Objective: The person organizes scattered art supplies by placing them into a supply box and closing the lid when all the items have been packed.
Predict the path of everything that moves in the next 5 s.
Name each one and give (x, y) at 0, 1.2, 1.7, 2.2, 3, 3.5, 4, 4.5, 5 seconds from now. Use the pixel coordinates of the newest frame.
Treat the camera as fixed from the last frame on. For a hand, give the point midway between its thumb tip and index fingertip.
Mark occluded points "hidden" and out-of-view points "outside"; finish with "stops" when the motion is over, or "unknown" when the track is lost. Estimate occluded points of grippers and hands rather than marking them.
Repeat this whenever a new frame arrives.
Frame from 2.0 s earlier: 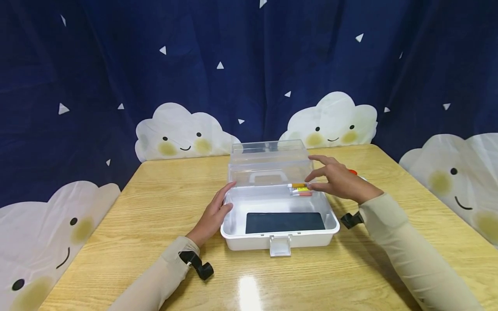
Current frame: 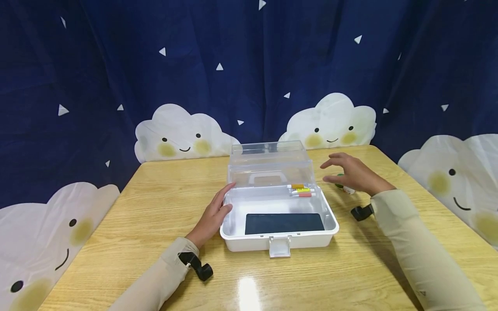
right hand: (325, 174) (335, 170) (335, 174) (337, 178) stops

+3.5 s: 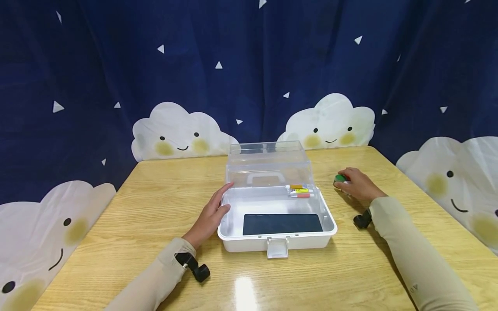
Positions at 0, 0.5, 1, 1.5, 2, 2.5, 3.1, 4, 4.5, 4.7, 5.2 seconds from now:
green paint jar: (339, 181) (340, 181) (339, 181) (339, 181) (340, 179) (338, 174) (334, 168) (326, 159) (324, 151) (322, 149) (317, 147)
right hand: (338, 177) (338, 179) (338, 179) (338, 178) (339, 175) (337, 172) (333, 166) (326, 157) (325, 148) (323, 147) (316, 146)

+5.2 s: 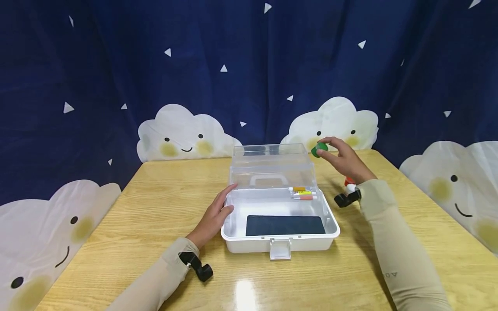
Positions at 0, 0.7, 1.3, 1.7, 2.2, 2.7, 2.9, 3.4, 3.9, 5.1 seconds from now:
green paint jar: (320, 149) (307, 156) (305, 160) stops
right hand: (319, 148) (309, 154) (305, 158) (304, 158) (304, 159) (304, 159) (305, 160) (305, 160) (308, 158) (339, 158)

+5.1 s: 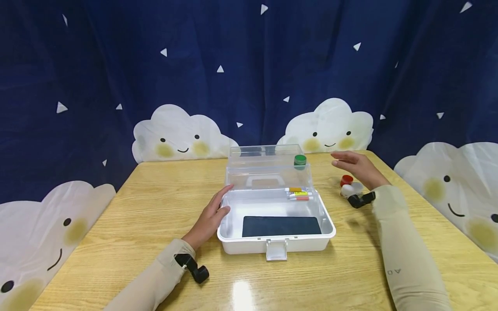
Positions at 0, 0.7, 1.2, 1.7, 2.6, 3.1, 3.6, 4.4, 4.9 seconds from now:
red paint jar: (346, 181) (346, 181) (345, 180) (345, 180) (346, 179) (343, 173) (342, 167) (337, 156) (330, 147)
right hand: (335, 158) (345, 170) (345, 175) (345, 177) (345, 178) (343, 171) (340, 166) (336, 154) (330, 144)

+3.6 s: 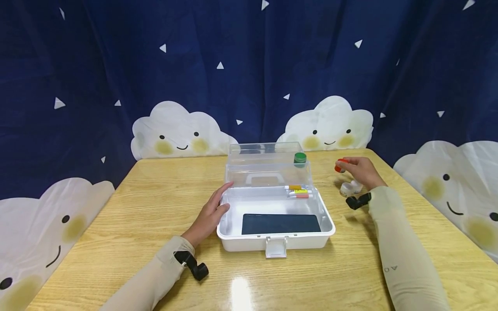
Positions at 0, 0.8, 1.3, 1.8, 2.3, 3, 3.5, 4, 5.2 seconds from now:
red paint jar: (342, 165) (337, 154) (331, 145) (321, 141) (317, 143) (297, 149) (292, 151) (291, 155) (289, 158)
right hand: (340, 164) (336, 152) (330, 142) (321, 141) (315, 141) (296, 147) (292, 149) (290, 153) (288, 160)

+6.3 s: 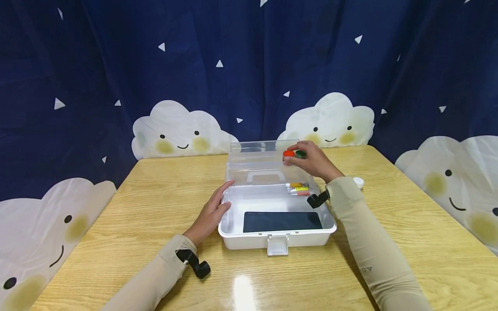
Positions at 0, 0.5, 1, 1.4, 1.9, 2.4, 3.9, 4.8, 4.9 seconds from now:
right hand: (288, 156) (295, 154) (308, 152) (316, 151) (329, 154) (340, 160) (343, 182) (345, 187) (345, 187)

